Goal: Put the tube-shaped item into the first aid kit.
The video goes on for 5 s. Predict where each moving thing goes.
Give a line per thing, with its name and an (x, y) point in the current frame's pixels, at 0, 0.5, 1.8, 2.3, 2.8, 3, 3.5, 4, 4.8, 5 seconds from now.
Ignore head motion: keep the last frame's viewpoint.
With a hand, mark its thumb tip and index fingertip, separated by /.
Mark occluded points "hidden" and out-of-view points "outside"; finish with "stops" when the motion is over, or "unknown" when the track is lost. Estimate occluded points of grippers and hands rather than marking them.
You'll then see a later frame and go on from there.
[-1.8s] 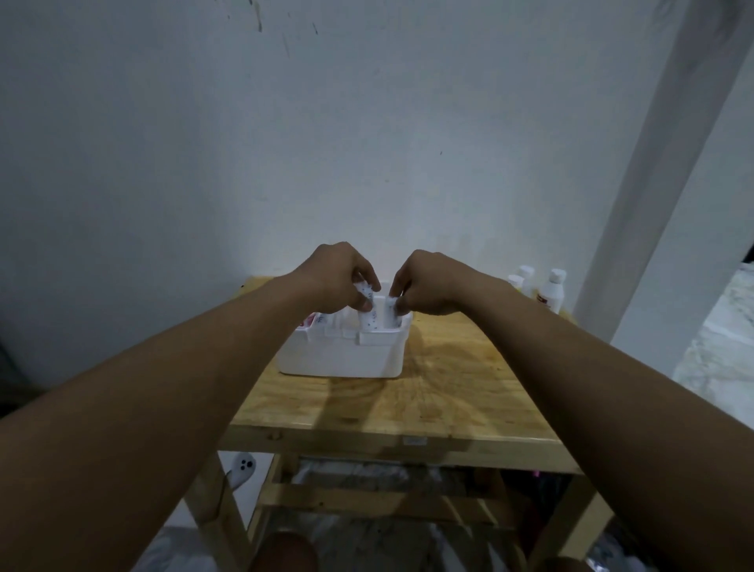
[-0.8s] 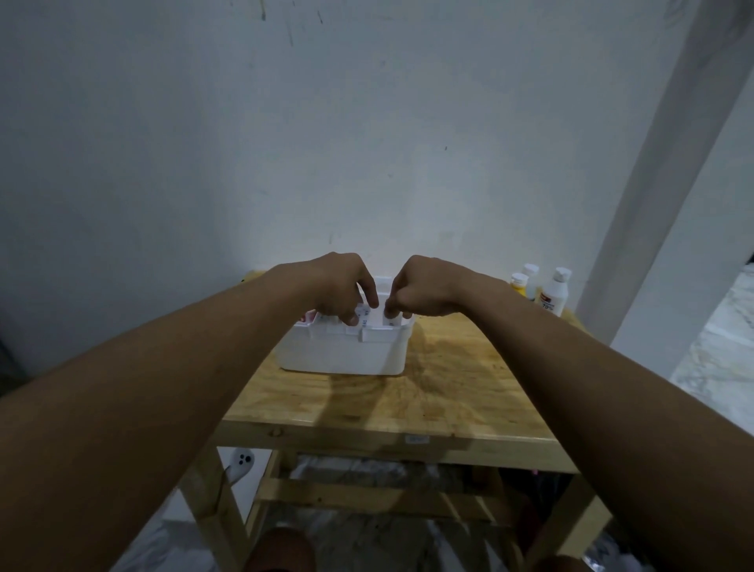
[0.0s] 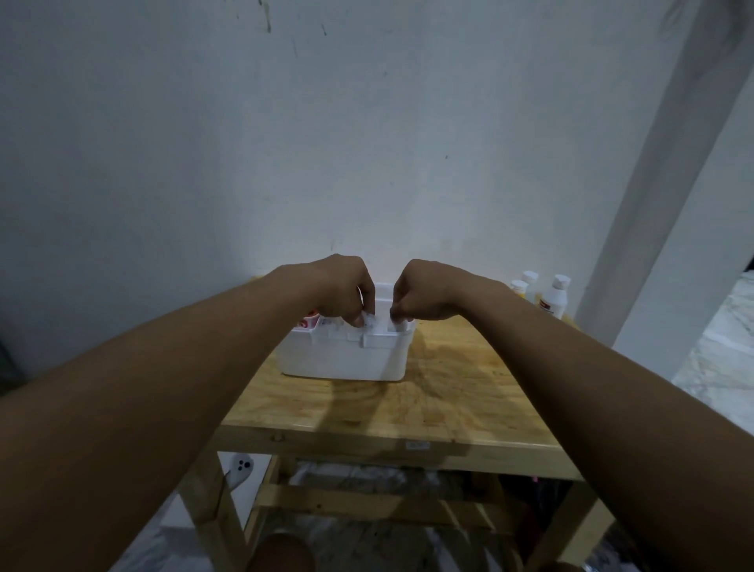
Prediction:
left hand: (361, 322)/(371, 314) (353, 318)/(378, 315) (370, 308)/(373, 311) (367, 310)/(370, 310) (370, 312)/(374, 308) (370, 310)/(370, 309) (363, 299)/(361, 306) (366, 317)/(368, 310) (371, 285)/(375, 293) (394, 266)/(409, 271)
right hand: (391, 314)/(398, 317) (396, 308)/(399, 319) (396, 305)/(403, 312) (395, 306)/(396, 320) (394, 306)/(395, 321) (397, 310)/(397, 325) (394, 310)/(395, 324) (394, 311)/(393, 326) (409, 288)/(413, 294) (446, 270)/(440, 280)

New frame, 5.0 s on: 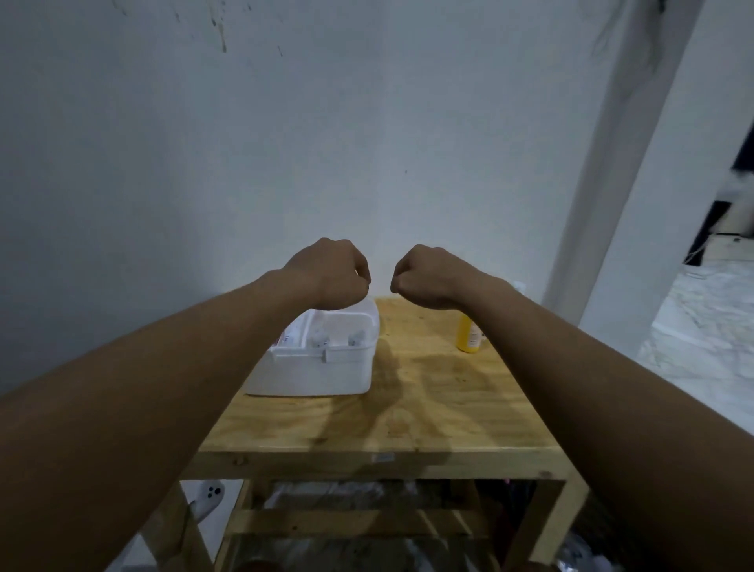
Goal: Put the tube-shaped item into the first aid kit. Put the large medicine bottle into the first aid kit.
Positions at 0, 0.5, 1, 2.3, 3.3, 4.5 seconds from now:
yellow medicine bottle: (470, 331) (470, 331) (490, 316) (361, 251) (330, 307) (332, 317)
white bottle with red label: (511, 308) (511, 308) (512, 314) (406, 256) (356, 311) (356, 320)
left hand: (354, 280)/(370, 285) (458, 298)/(457, 269) (494, 314)/(473, 307) (374, 242)/(356, 224) (346, 286)/(337, 280) (331, 305)/(332, 285)
right hand: (405, 282)/(402, 292) (512, 281)/(497, 266) (513, 304)/(510, 276) (415, 234)/(410, 224) (357, 290)/(348, 286) (361, 305)/(355, 282)

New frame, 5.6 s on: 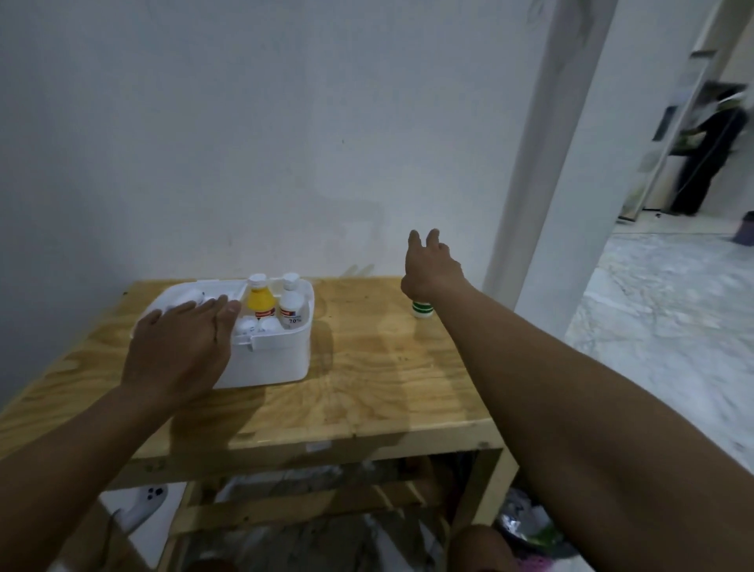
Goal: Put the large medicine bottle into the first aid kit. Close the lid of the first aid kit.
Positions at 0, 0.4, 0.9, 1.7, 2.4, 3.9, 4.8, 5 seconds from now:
white bottle with green label: (423, 305) (419, 303) (334, 255) (239, 295) (252, 306) (262, 304) stops
left hand: (226, 304)/(222, 309) (225, 307)/(224, 306) (219, 313)/(218, 295) (234, 355)/(212, 299) (197, 341)/(204, 293) (182, 278)/(185, 297) (124, 211)/(159, 237) (129, 242)/(150, 252)
right hand: (419, 280)/(419, 234) (424, 278)/(421, 270) (344, 225)/(352, 213) (256, 264)/(251, 251) (275, 280)/(262, 276) (315, 267)/(306, 264) (300, 208)/(301, 230) (297, 236)/(294, 242)

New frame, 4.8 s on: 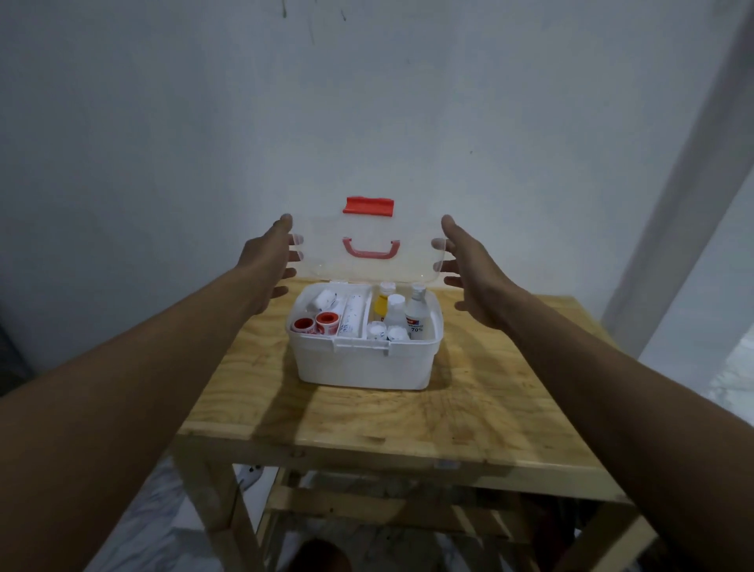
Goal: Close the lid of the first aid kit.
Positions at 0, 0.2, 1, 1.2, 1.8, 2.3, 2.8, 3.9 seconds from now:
first aid kit with clear hinged lid: (365, 339) (365, 337) (363, 344) (364, 343) (368, 344) (369, 345) (372, 334) (431, 280)
left hand: (287, 217)/(306, 241) (289, 245)/(300, 255) (329, 290)/(328, 278) (346, 296)/(327, 279) (369, 343)/(332, 283) (367, 356)/(327, 283) (345, 350)/(322, 282) (415, 288)/(392, 246)
right hand: (444, 221)/(432, 241) (439, 249)/(428, 253) (395, 320)/(371, 309) (411, 332)/(381, 329) (405, 341)/(415, 289) (403, 350)/(412, 296) (412, 356)/(430, 286) (460, 295)/(478, 263)

